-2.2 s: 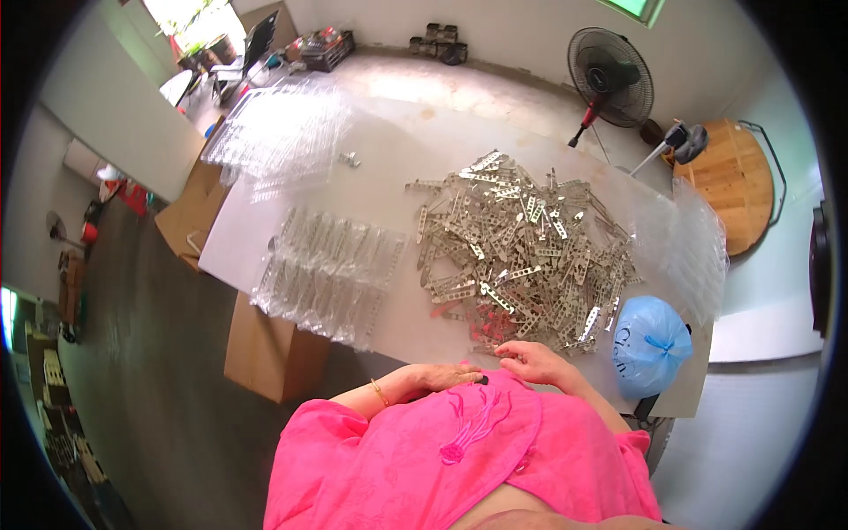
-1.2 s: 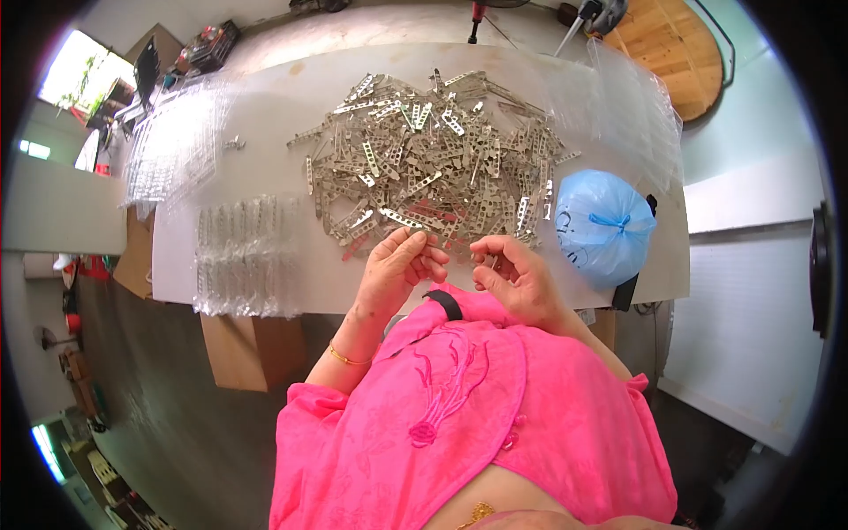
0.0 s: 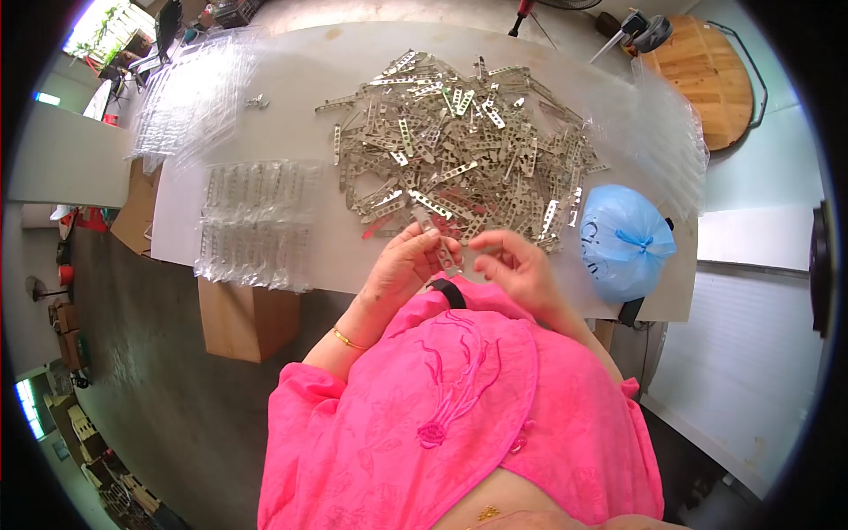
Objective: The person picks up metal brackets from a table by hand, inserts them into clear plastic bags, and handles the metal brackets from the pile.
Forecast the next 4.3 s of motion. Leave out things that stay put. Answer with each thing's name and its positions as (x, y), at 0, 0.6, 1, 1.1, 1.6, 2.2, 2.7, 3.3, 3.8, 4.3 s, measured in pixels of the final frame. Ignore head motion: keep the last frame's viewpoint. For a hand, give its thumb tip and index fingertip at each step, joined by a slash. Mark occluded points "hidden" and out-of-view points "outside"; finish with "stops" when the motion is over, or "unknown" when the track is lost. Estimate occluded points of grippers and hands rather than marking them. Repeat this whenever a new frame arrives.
perforated metal bracket: (436, 241) (349, 245) (348, 239) (351, 235) (402, 212) (458, 223) (423, 216) (404, 219) (428, 213) (475, 219)
perforated metal bracket: hidden hidden hidden hidden (465, 198) (505, 217) (455, 221) (419, 230) (451, 213) (505, 212)
left hand: (437, 233)/(441, 234) (348, 236)/(354, 235) (352, 241)/(359, 242) (355, 238)/(362, 239) (408, 215)/(414, 213) (458, 229)/(467, 215) (425, 220)/(437, 215) (415, 227)/(421, 222) (425, 204)/(438, 209) (466, 213)/(478, 211)
right hand: (483, 262)/(479, 251) (424, 210)/(432, 203) (443, 211)/(447, 204) (443, 205)/(449, 201) (469, 204)/(472, 205) (512, 222)/(515, 223) (460, 230)/(464, 228) (422, 240)/(428, 239) (455, 230)/(462, 230) (511, 227)/(514, 225)

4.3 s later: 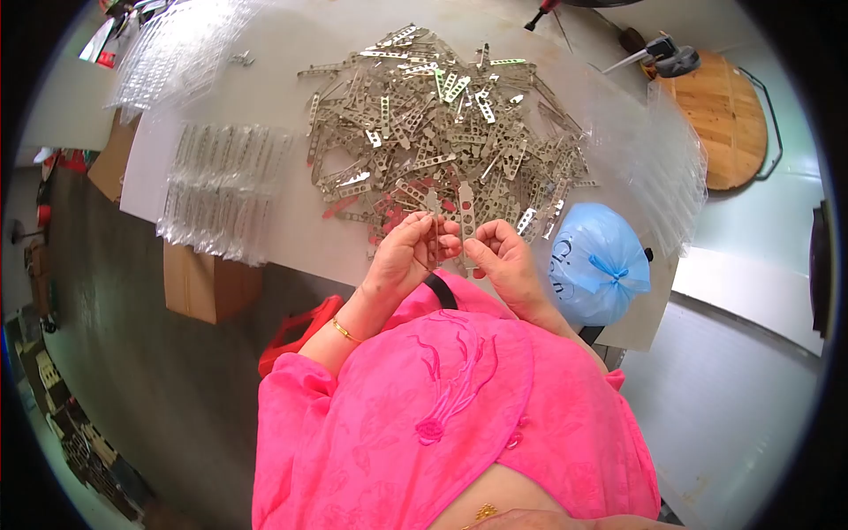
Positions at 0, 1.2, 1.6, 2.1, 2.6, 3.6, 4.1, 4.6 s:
perforated metal bracket: (435, 225) (344, 231) (358, 235) (393, 239) (434, 240) (348, 231) (357, 229) (395, 230)
perforated metal bracket: (468, 225) (370, 232) (379, 236) (417, 239) (456, 236) (370, 227) (377, 224) (438, 215)
left hand: (426, 217)/(439, 217) (341, 219)/(361, 223) (353, 228)/(369, 226) (388, 234)/(401, 230) (430, 238)/(440, 235) (343, 224)/(354, 224) (352, 221)/(360, 221) (391, 214)/(404, 216)
right hand: (471, 243)/(476, 241) (368, 249)/(375, 249) (378, 254)/(385, 255) (420, 254)/(425, 256) (464, 252)/(467, 253) (373, 242)/(377, 246) (379, 241)/(383, 244) (446, 222)/(440, 223)

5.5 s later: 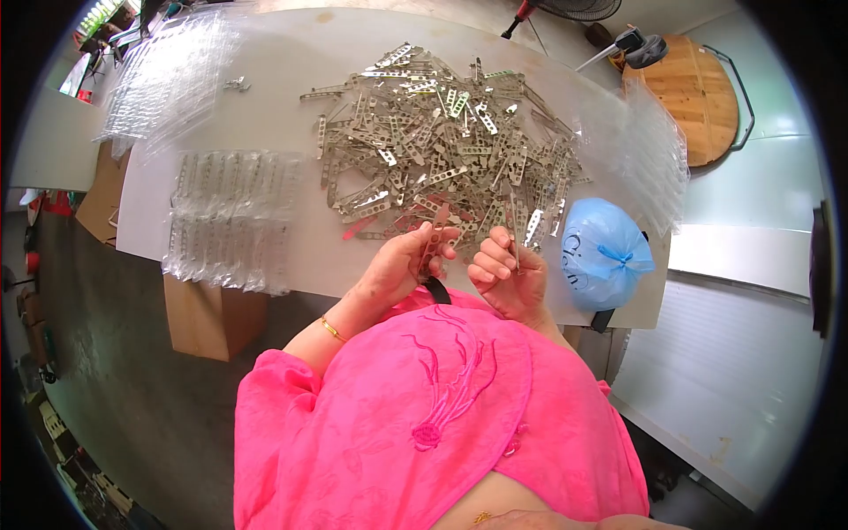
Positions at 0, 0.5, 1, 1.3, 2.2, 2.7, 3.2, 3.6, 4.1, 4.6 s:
perforated metal bracket: (433, 241) (381, 256) (384, 249) (417, 243) (481, 242) (432, 251) (399, 256) (401, 254) (439, 254) (474, 253)
perforated metal bracket: (514, 232) (425, 240) (437, 242) (457, 237) (509, 230) (455, 252) (412, 258) (412, 256) (451, 254) (486, 253)
left hand: (434, 230)/(455, 232) (383, 240)/(392, 237) (389, 237)/(404, 243) (416, 231)/(424, 235) (478, 232)/(475, 215) (429, 240)/(432, 234) (395, 243)/(401, 246) (396, 242)/(403, 246) (436, 241)/(440, 245) (470, 241)/(471, 246)
right hand: (515, 238)/(511, 244) (439, 251)/(435, 256) (437, 257)/(444, 259) (458, 253)/(463, 255) (506, 239)/(508, 245) (454, 258)/(460, 262) (411, 265)/(416, 268) (411, 262)/(415, 267) (450, 261)/(456, 265) (486, 259)/(491, 264)

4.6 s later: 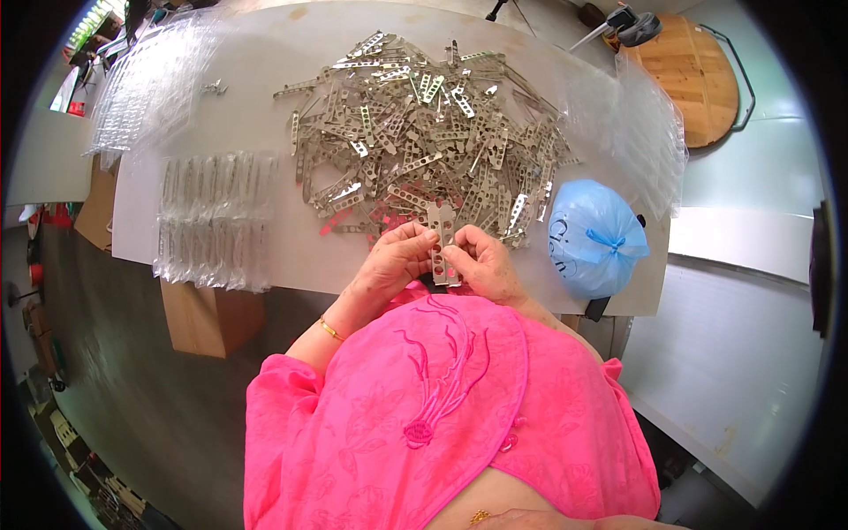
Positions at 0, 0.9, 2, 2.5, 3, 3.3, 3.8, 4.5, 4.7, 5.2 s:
perforated metal bracket: (436, 244) (355, 244) (400, 257) (441, 234) (412, 235) (382, 234) (370, 232) (420, 232) (440, 230) (442, 232)
perforated metal bracket: (449, 244) (382, 242) (417, 257) (460, 241) (427, 239) (394, 240) (378, 238) (433, 237) (453, 233) (459, 229)
left hand: (431, 232)/(432, 237) (350, 231)/(354, 237) (394, 243)/(402, 246) (440, 233)/(438, 213) (410, 234)/(409, 208) (380, 238)/(382, 213) (366, 235)/(370, 208) (419, 233)/(419, 205) (438, 229)/(436, 202) (439, 227)/(436, 213)
right hand: (449, 250)/(455, 255) (381, 249)/(388, 255) (411, 260)/(415, 263) (459, 244)/(463, 249) (425, 250)/(432, 256) (393, 252)/(400, 261) (377, 250)/(383, 259) (432, 247)/(439, 258) (452, 243)/(458, 252) (459, 234)/(466, 242)

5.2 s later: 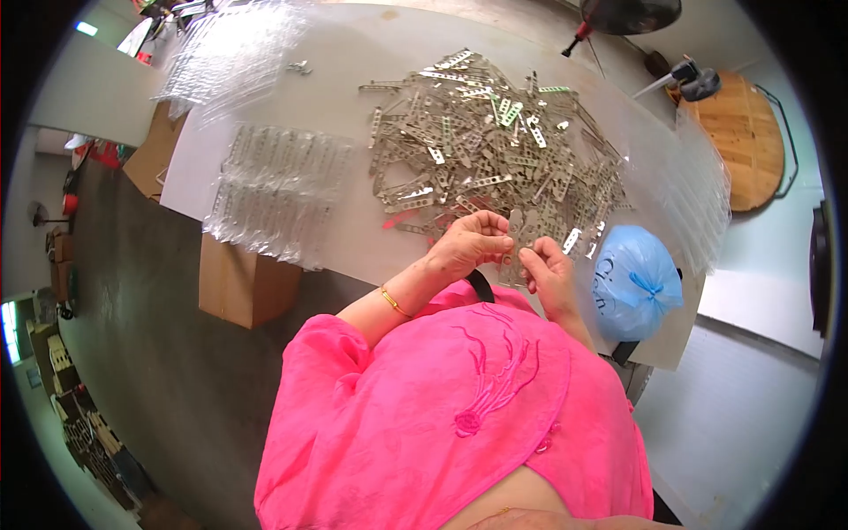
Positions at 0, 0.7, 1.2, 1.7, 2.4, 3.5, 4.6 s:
perforated metal bracket: (511, 245) (430, 253) (436, 250) (484, 228) (536, 254) (446, 263) (559, 261)
perforated metal bracket: (527, 245) (451, 239) (445, 244) (511, 231) (549, 244) (461, 243) (580, 248)
left hand: (510, 240)/(509, 227) (437, 249)/(435, 247) (431, 253)/(433, 247) (485, 217)/(484, 221) (538, 246)/(532, 249) (447, 257)/(451, 264) (560, 277)/(561, 276)
right hand: (526, 249)/(531, 259) (455, 238)/(452, 233) (453, 237)/(454, 234) (510, 238)/(508, 250) (531, 262)/(544, 234) (471, 253)/(466, 238) (583, 252)/(579, 248)

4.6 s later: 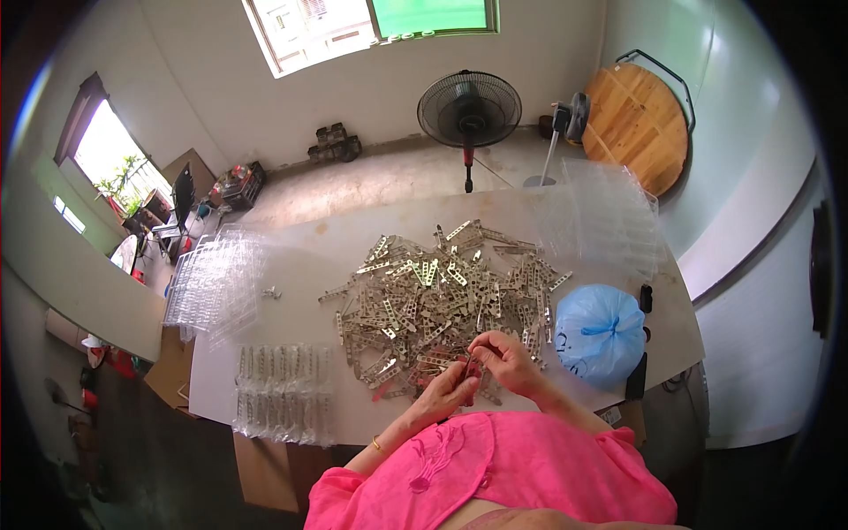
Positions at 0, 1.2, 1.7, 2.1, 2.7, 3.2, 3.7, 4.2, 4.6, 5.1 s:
perforated metal bracket: (470, 367) (434, 382) (441, 378) (462, 373) (478, 368) (457, 369) (438, 370) (438, 372) (454, 372) (467, 370)
perforated metal bracket: (476, 351) (443, 368) (590, 347) (603, 335) (643, 329) (638, 331) hidden hidden hidden hidden
left hand: (475, 377)/(481, 376) (436, 387)/(439, 395) (441, 381)/(442, 389) (462, 376)/(463, 384) (478, 372)/(481, 380) (462, 372)/(468, 381) (440, 375)/(443, 385) (439, 377)/(443, 387) (454, 376)/(458, 386) (472, 373)/(476, 385)
right hand: (478, 352)/(475, 351) (449, 379)/(450, 364) (588, 348)/(589, 341) (603, 341)/(601, 341) (627, 330)/(633, 328) (616, 330)/(621, 324) (624, 330)/(624, 330) (630, 327)/(630, 329) (632, 325)/(634, 324) (629, 317)/(632, 309)

